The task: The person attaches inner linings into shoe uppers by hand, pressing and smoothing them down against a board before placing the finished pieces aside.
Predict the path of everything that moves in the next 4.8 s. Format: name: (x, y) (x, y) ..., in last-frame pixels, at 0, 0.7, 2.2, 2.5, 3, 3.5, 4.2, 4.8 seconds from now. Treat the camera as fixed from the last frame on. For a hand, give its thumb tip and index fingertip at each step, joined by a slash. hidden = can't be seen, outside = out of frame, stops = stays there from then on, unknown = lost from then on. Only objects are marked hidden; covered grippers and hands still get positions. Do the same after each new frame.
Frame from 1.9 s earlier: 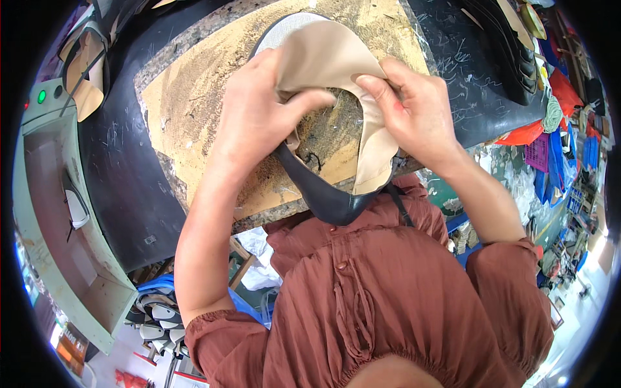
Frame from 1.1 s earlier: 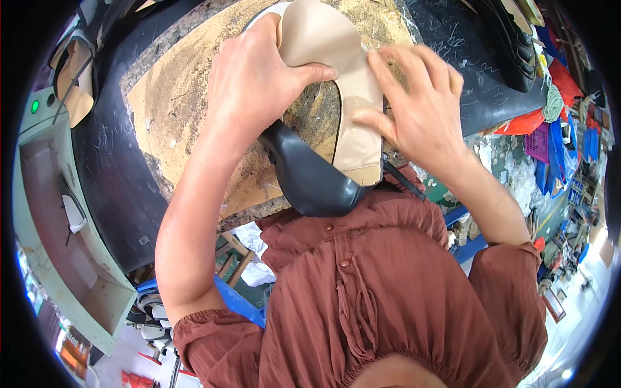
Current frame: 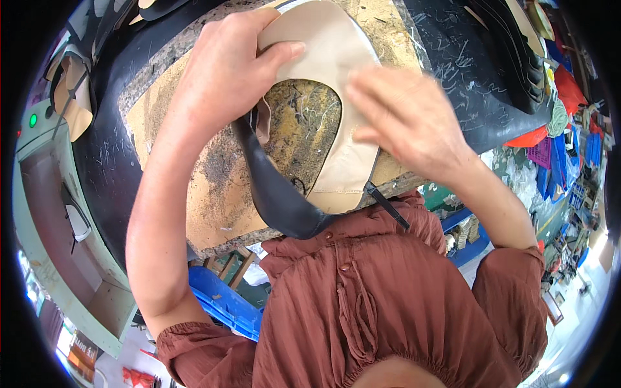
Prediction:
black shoe upper with beige lining: (315, 112) (298, 114) (278, 115) (278, 113) (277, 116) (270, 123) (273, 123) (297, 113)
left hand: (301, 49)/(282, 37) (292, 27)/(265, 34) (256, 165)/(243, 98) (256, 163)/(244, 98) (259, 166)/(245, 103) (257, 169)/(241, 120) (265, 177)/(245, 115) (260, 75)/(249, 87)
right hand: (359, 141)/(347, 91) (332, 148)/(296, 63) (275, 107)/(266, 94) (290, 98)/(278, 94) (277, 113)/(268, 104) (268, 129)/(247, 110) (277, 101)/(261, 97) (332, 138)/(312, 82)

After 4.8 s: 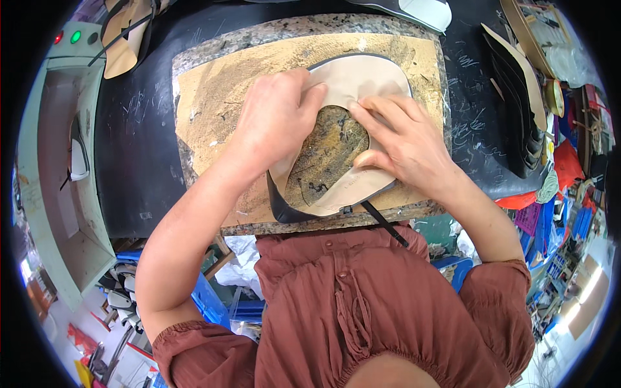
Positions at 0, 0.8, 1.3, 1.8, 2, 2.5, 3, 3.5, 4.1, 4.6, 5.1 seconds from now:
black shoe upper with beige lining: (340, 131) (346, 132) (343, 132) (342, 141) (347, 146) (349, 143) (340, 140) (333, 144) (332, 142) (323, 144) (319, 149)
left hand: (322, 90)/(307, 95) (343, 113)/(343, 89) (338, 94)/(319, 89) (331, 96)/(315, 91) (355, 101)/(348, 89) (361, 112)/(362, 86) (337, 107)/(305, 98) (322, 116)/(286, 116) (302, 123)/(280, 128) (256, 212)/(286, 193) (267, 220)/(286, 219)
right hand: (360, 160)/(359, 110) (384, 106)/(401, 89) (347, 186)/(343, 124) (388, 115)/(405, 75) (394, 128)/(398, 107) (389, 129)/(402, 112) (370, 172)/(373, 132) (343, 167)/(345, 108) (339, 160)/(331, 106) (321, 125)/(327, 100) (298, 106)/(321, 94)

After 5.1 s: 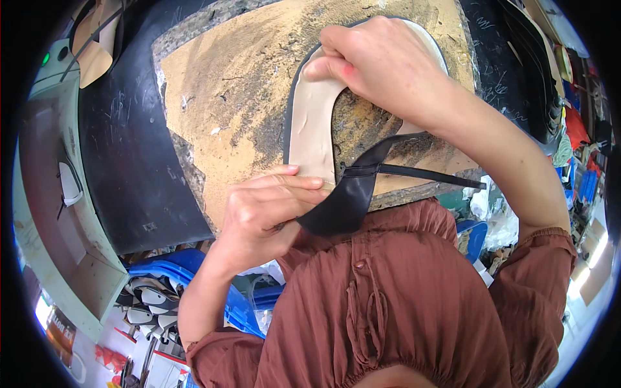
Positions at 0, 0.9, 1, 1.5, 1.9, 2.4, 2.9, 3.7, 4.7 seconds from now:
black shoe upper with beige lining: (344, 121) (359, 123) (357, 124) (357, 122) (354, 118) (352, 120) (351, 114) (343, 108) (541, 43)
left hand: (290, 210)/(314, 206) (354, 71)/(343, 25) (353, 75)/(345, 41) (359, 79)/(357, 48) (382, 160)/(403, 103) (386, 150)/(402, 94) (396, 126)/(401, 59) (338, 245)/(323, 220) (225, 184)/(217, 174)
right hand: (314, 73)/(338, 58) (365, 47)/(359, 33) (373, 75)/(376, 62) (389, 86)/(390, 60) (383, 58)/(398, 41) (392, 51)/(409, 43) (407, 39)/(417, 37) (318, 134)/(331, 76) unknown

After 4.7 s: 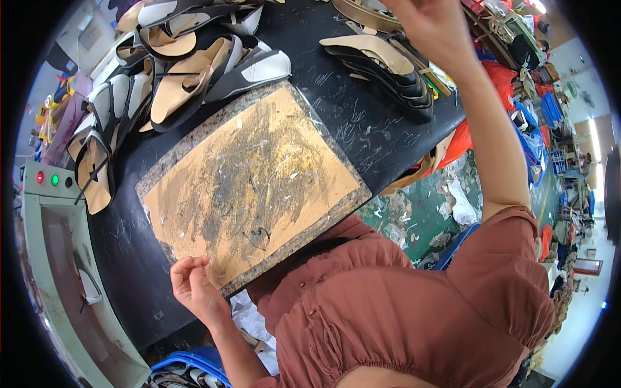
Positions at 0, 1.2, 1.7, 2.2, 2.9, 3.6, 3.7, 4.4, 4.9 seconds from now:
black shoe upper with beige lining: (87, 283) (87, 283) (87, 283) hidden hidden (253, 173) (243, 177) (223, 185) (200, 167)
black shoe upper with beige lining: hidden (56, 203) (93, 339) hidden hidden (112, 347) stops
stack of black, white and tan shoe uppers: (209, 78) (222, 68) (159, 103) (146, 113) (150, 119) stops
left hand: (195, 267)/(188, 260) (96, 277)/(80, 245) (112, 340)/(109, 339) (74, 232)/(76, 228) (218, 109)/(230, 97) (218, 212)/(225, 203) (178, 222)/(206, 197) (200, 216)/(216, 216) (142, 211)/(153, 165)
right hand: outside (269, 39)/(264, 28) (174, 72)/(173, 52) (131, 167)/(130, 150) (221, 192)/(219, 181) (279, 95)/(255, 124) (270, 104)/(258, 130) (270, 134)/(257, 151) (197, 158)/(201, 167)

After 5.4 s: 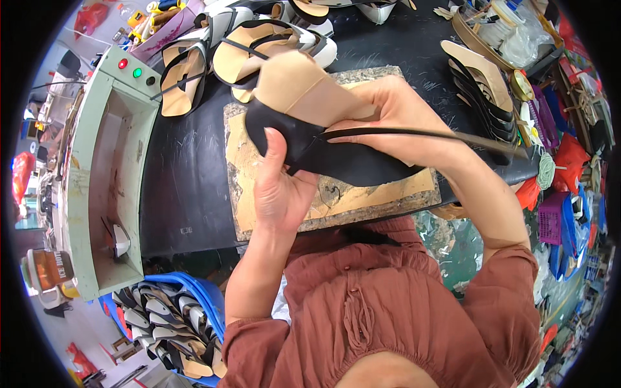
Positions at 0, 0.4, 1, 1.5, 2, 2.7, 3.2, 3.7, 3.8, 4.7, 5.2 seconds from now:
black shoe upper with beige lining: (315, 124) (330, 198) (333, 125) (343, 137) (341, 132) (327, 133) (308, 134) (296, 136) (294, 135) (283, 144) (269, 153)
left hand: (264, 131)/(291, 105) (329, 210)/(337, 134) (314, 158)/(312, 152) (311, 150)/(310, 151) (296, 163)/(286, 159) (286, 145)/(281, 140) (275, 152)/(275, 143) (266, 161)/(266, 155) (266, 162)/(267, 156) (259, 181)/(257, 173) (254, 202)/(248, 189)
right hand: (338, 132)/(325, 124) (352, 194)/(354, 189) (355, 161)/(357, 158) (342, 146)/(347, 140) (339, 173)/(336, 165) (326, 177)/(317, 162) (318, 177)/(314, 166) (309, 177)/(306, 169) (303, 178)/(301, 170) (303, 188)/(301, 183) (289, 198)/(288, 187)

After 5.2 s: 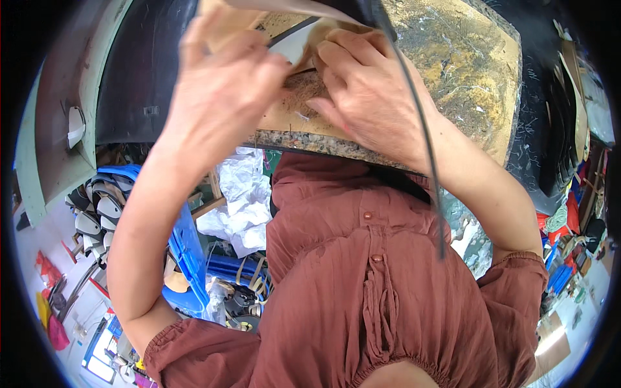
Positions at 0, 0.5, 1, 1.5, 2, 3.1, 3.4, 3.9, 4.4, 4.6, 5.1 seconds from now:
black shoe upper with beige lining: (306, 27) (279, 38) (255, 57) (271, 36) outside (460, 50) (441, 41) (422, 29) (589, 117) (461, 38) (424, 73)
left hand: (273, 83)/(272, 61) (264, 74)/(257, 72) (239, 90)/(239, 86) (311, 84)/(322, 63) outside (428, 14)/outside outside outside unknown
right hand: (333, 96)/(339, 79) (324, 121)/(322, 68) (300, 138)/(293, 79) (359, 31)/outside (447, 16)/outside (426, 156)/(438, 143) (462, 92)/(490, 85) (450, 72)/(460, 65) unknown

